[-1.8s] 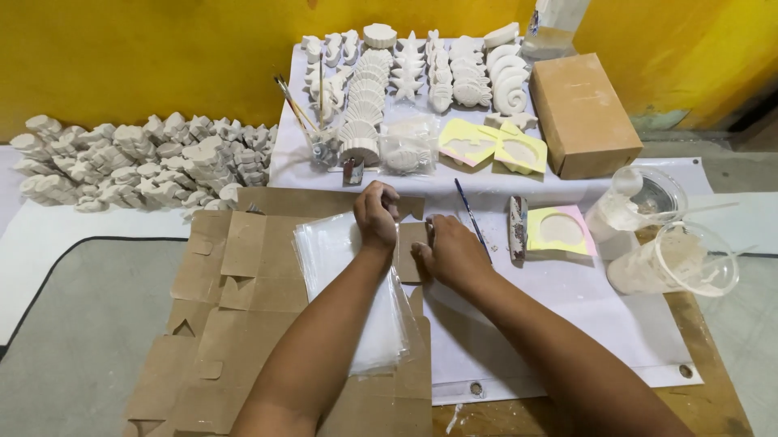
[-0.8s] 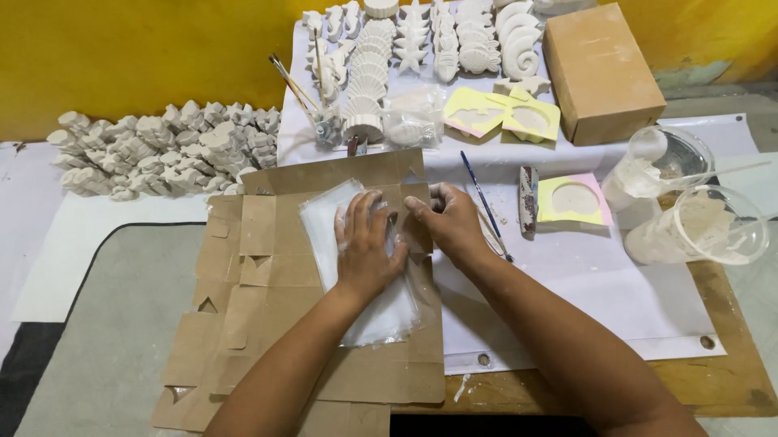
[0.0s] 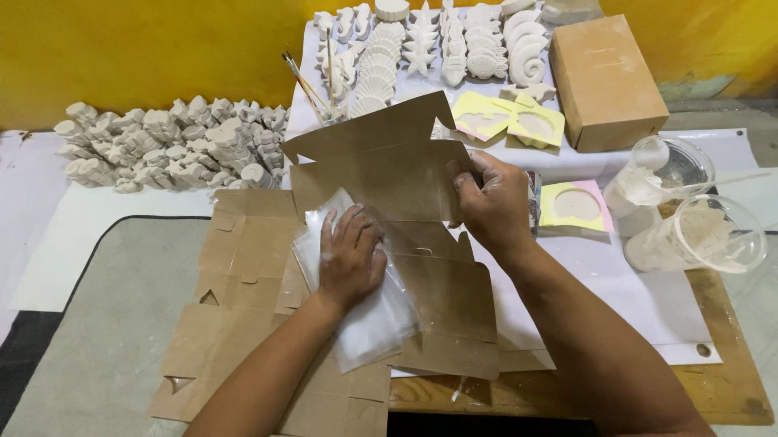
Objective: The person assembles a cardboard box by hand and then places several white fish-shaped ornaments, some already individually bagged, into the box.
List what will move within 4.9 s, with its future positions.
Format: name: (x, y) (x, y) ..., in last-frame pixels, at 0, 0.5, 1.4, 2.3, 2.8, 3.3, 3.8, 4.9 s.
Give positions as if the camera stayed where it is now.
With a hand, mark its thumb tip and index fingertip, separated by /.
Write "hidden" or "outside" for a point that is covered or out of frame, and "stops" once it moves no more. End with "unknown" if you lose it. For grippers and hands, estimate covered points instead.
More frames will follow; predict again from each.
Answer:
brown fold-up cardboard box: (391, 233) (399, 222) (418, 222) (463, 202) (477, 194) (454, 208) (451, 211) (438, 209)
stack of clear plastic bags: (355, 280) (348, 283) (340, 280) (305, 276) (314, 283) stops
left hand: (379, 245)/(380, 235) (403, 282)/(398, 263) (390, 298)/(367, 282) (361, 274)/(337, 274) (366, 224)/(344, 242) (360, 243)/(350, 226) (360, 185)/(337, 176) (351, 152)/(344, 135)
right hand: (459, 167)/(450, 179) (474, 155)/(465, 168) (509, 152)/(501, 145) (566, 132)/(562, 131) (584, 122)/(582, 133) (517, 163)/(557, 133) (546, 169)/(551, 164) (523, 169)/(534, 163)

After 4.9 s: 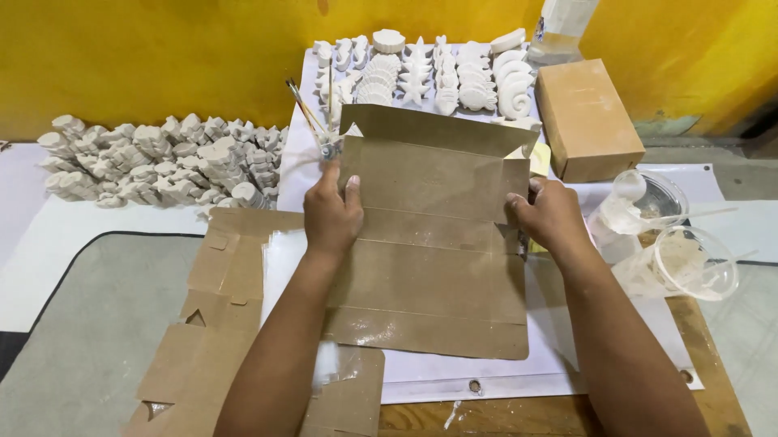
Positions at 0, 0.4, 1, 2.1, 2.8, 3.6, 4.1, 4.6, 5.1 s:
brown fold-up cardboard box: (432, 235) (439, 243) (448, 247) (444, 253) (443, 253) (442, 254) (445, 255) stops
left hand: (348, 178)/(341, 162) (361, 184)/(361, 162) (360, 187)/(369, 182) (378, 189)/(369, 179) (374, 194)/(378, 182) (370, 192)/(373, 192) (369, 194)/(371, 193) (369, 193)/(370, 197) (371, 191)/(372, 191)
right hand: (512, 198)/(522, 193) (453, 155)/(464, 133) (395, 139)/(389, 142) (381, 162)/(377, 157) (390, 169)/(380, 166) (376, 168)/(382, 172) (361, 174)/(371, 173) (361, 180)/(358, 180) (371, 175)/(369, 182)

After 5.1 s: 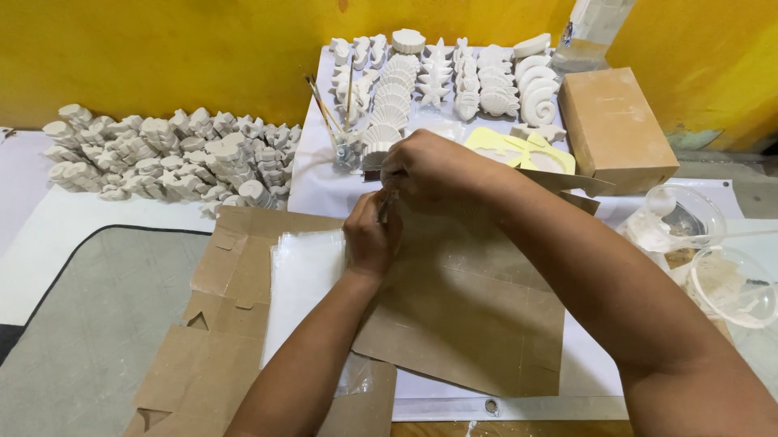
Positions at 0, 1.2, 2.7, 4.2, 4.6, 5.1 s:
brown fold-up cardboard box: (472, 269) (480, 242) (454, 251) (453, 257) (449, 259) (446, 261)
left hand: (389, 197)/(390, 196) (383, 192)/(368, 220) (444, 121)/(465, 113) (458, 134)/(459, 144) (444, 145)/(450, 147) (434, 147)/(445, 146)
right hand: (392, 181)/(389, 187) (579, 152)/(573, 150) (483, 139)/(482, 133) (474, 143)/(473, 145) (466, 144)/(468, 147) (468, 162)/(467, 162)

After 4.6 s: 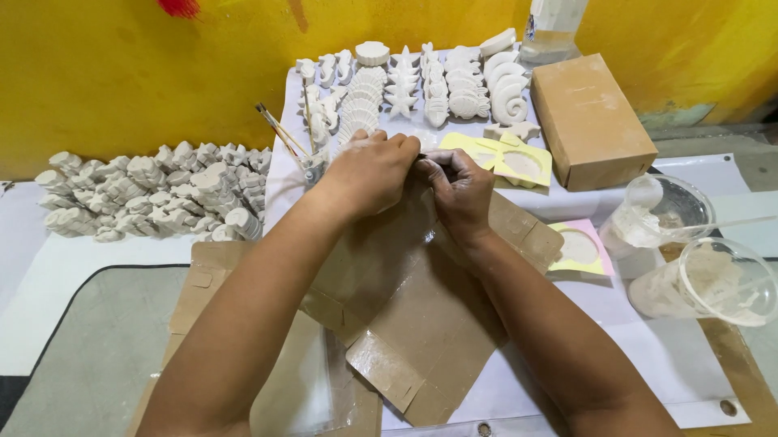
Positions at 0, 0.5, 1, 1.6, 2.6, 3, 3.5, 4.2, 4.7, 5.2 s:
brown fold-up cardboard box: (416, 279) (415, 280) (419, 279) (418, 280) (447, 280) (447, 286) (446, 308) (450, 321) stops
left hand: (397, 161)/(406, 162) (387, 165)/(401, 162) (382, 150)/(386, 155) (402, 151)/(403, 161) (381, 187)/(385, 175) (372, 201)/(379, 194) (396, 194)/(398, 199) (396, 230)/(404, 222) stops
right hand: (421, 158)/(424, 160) (430, 174)/(429, 175) (429, 165)/(426, 170) (416, 164)/(413, 164) (451, 168)/(446, 163) (435, 175)/(424, 175) (439, 203)/(430, 205) (460, 218)/(434, 221) (466, 226)/(435, 225) (443, 224)/(426, 222)

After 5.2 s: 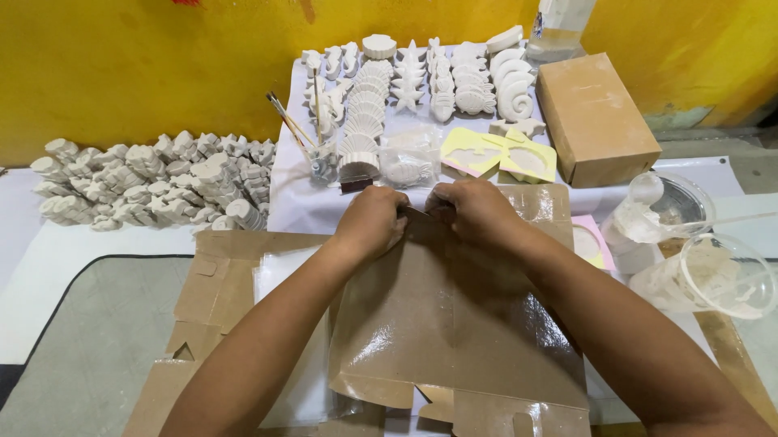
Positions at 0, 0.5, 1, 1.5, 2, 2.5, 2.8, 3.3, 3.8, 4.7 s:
brown fold-up cardboard box: (457, 311) (459, 311) (483, 297) (488, 236) (484, 227) (475, 231) (481, 230) (468, 207) (473, 221) (463, 183)
left hand: (398, 220)/(405, 215) (403, 222)/(405, 213) (406, 211)/(408, 202) (377, 187)/(379, 175) (382, 180)/(385, 192) (384, 194)/(392, 208) (384, 211)/(396, 193) (363, 211)/(366, 192) (387, 223)/(382, 203) (386, 217)/(393, 223)
right hand: (449, 217)/(433, 214) (433, 205)/(416, 199) (429, 193)/(402, 175) (488, 176)/(483, 147) (455, 168)/(438, 158) (436, 153)/(418, 128) (403, 157)/(369, 110) (432, 231)/(432, 219) (417, 277)/(427, 283) (408, 271)/(411, 272)

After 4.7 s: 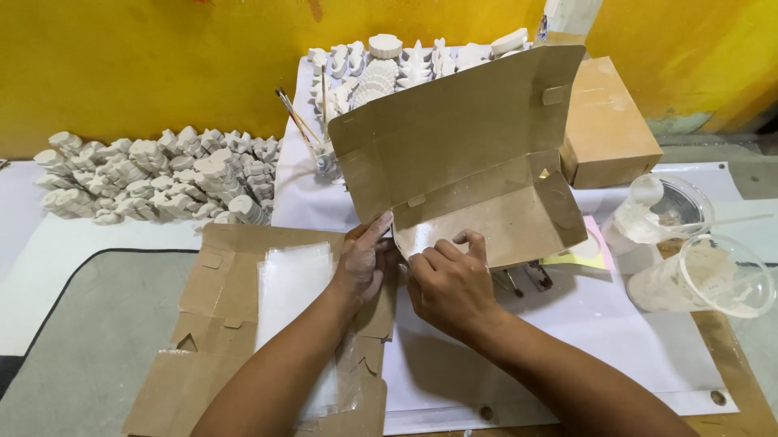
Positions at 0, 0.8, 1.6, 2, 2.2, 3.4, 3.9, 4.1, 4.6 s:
brown fold-up cardboard box: (468, 182) (469, 178) (474, 186) (481, 180) (479, 182) (458, 194) (479, 178) (509, 147) (528, 134)
left hand: (392, 215)/(398, 220) (392, 228)/(367, 236) (434, 227)/(430, 225) (443, 233)/(440, 231) (432, 241)/(437, 236) (357, 184)/(363, 173) (513, 267)/(510, 266) (525, 242)/(512, 260) (466, 209)/(460, 198)
right hand: (413, 267)/(416, 269) (444, 257)/(453, 266) (471, 258)/(485, 271) (466, 263)/(476, 264) (449, 269)/(457, 270) (525, 217)/(523, 209) (550, 208)/(533, 209) (582, 198)/(555, 196) (571, 202)/(544, 184)

